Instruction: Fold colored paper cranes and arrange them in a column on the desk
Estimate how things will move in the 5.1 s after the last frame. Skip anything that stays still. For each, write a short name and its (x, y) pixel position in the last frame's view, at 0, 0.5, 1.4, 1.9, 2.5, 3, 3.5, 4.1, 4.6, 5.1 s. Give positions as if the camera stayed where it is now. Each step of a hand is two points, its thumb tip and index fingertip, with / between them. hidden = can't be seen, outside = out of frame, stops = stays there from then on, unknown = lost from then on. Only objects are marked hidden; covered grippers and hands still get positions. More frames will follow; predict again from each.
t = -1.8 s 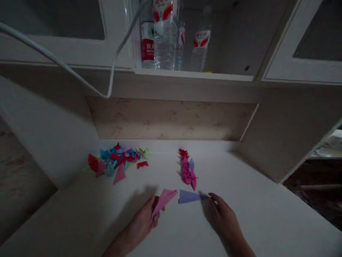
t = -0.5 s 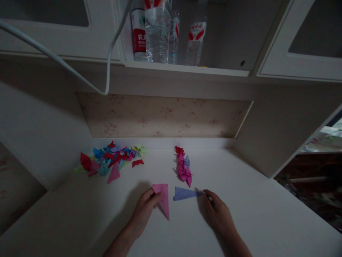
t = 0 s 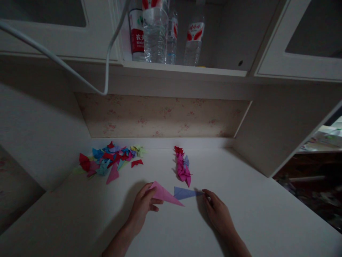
pink paper airplane: (164, 194) (173, 183) (190, 192) (189, 193) (182, 192) stops
pink paper airplane: (113, 174) (113, 174) (113, 174) (113, 174) (113, 174) (113, 174) (117, 177) (134, 193) (158, 193) (161, 191)
left hand: (158, 188)/(156, 184) (166, 189)/(167, 187) (182, 188)/(182, 193) (183, 187)/(183, 189) (137, 201)/(136, 208) (132, 200)/(132, 209) unknown
right hand: (205, 196)/(202, 191) (205, 197)/(201, 192) (206, 193)/(203, 190) (206, 192)/(203, 190) (202, 198)/(200, 194) (122, 185)/(118, 181) (113, 186)/(115, 185) (139, 198)/(136, 196) (162, 192)/(158, 191) (164, 201)/(164, 196)

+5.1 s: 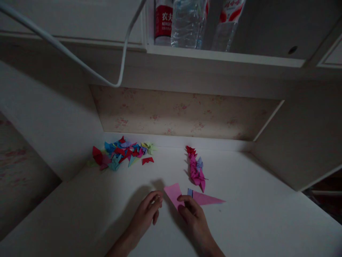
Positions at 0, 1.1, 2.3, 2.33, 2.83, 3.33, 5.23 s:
pink paper airplane: (174, 195) (169, 200) (206, 199) stops
red paper boat: (148, 161) (148, 161) (148, 161) (148, 161) (148, 161) (149, 159) (200, 147)
left hand: (162, 196)/(164, 197) (161, 199)/(159, 211) (165, 208)/(166, 218) (165, 208)/(166, 218) (153, 185)/(156, 189) (145, 167)/(149, 164) (201, 147)/(200, 144)

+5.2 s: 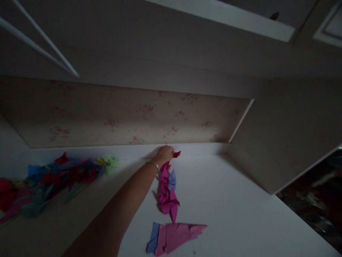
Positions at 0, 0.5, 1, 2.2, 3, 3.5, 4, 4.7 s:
lavender paper boat: hidden hidden hidden hidden (94, 176) (80, 239) outside outside
left hand: (175, 156)/(174, 153) (175, 156)/(173, 152) (153, 175)/(157, 175) outside outside outside outside outside

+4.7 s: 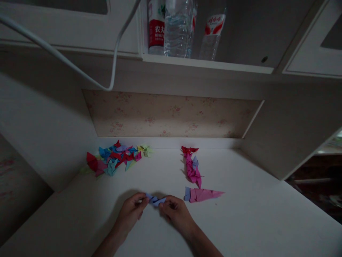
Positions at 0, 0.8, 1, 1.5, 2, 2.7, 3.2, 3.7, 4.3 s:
left hand: (151, 197)/(149, 201) (151, 196)/(151, 192) (151, 195)/(150, 188) (153, 197)/(153, 197) (153, 197)/(151, 204) (152, 199)/(148, 207) (153, 198)/(152, 204) stops
right hand: (160, 204)/(163, 210) (163, 199)/(165, 207) (163, 198)/(166, 206) (164, 197)/(166, 204) (163, 198)/(165, 205) (164, 198)/(165, 204) (168, 195)/(166, 199) stops

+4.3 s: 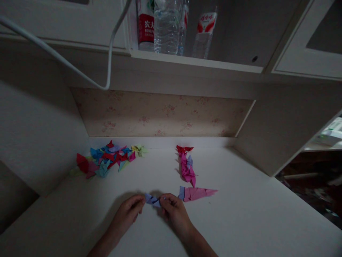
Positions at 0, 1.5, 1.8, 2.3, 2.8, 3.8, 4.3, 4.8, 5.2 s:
lavender paper boat: (153, 201) (158, 193) (158, 194) (156, 195) (156, 196) (152, 202) stops
right hand: (160, 198)/(158, 201) (168, 190)/(163, 194) (166, 191)/(162, 195) (166, 191)/(162, 196) (166, 192)/(162, 198) (161, 195)/(159, 204) stops

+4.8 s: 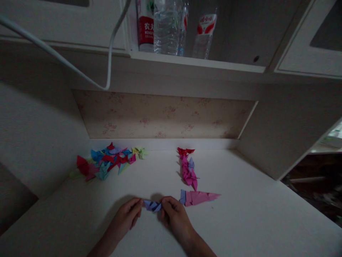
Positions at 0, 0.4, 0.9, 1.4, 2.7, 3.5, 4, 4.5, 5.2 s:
lavender paper boat: (153, 206) (152, 208) (183, 184) (206, 161) (198, 151) (194, 148) (198, 150) stops
magenta paper boat: (132, 159) (132, 159) (132, 159) (132, 159) (132, 159) (132, 159) (132, 159) (132, 159) (153, 194)
left hand: (145, 200)/(142, 211) (146, 202)/(144, 209) (142, 199)/(143, 203) (141, 196)/(141, 203) (139, 194)/(141, 203) (140, 194)/(142, 203) (136, 190)/(139, 192) (131, 163)/(132, 160) (148, 198)/(145, 189)
right hand: (163, 198)/(160, 206) (162, 199)/(159, 207) (193, 181)/(189, 183) (212, 159)/(210, 161) (201, 148)/(200, 148) (195, 147)/(194, 147) unknown

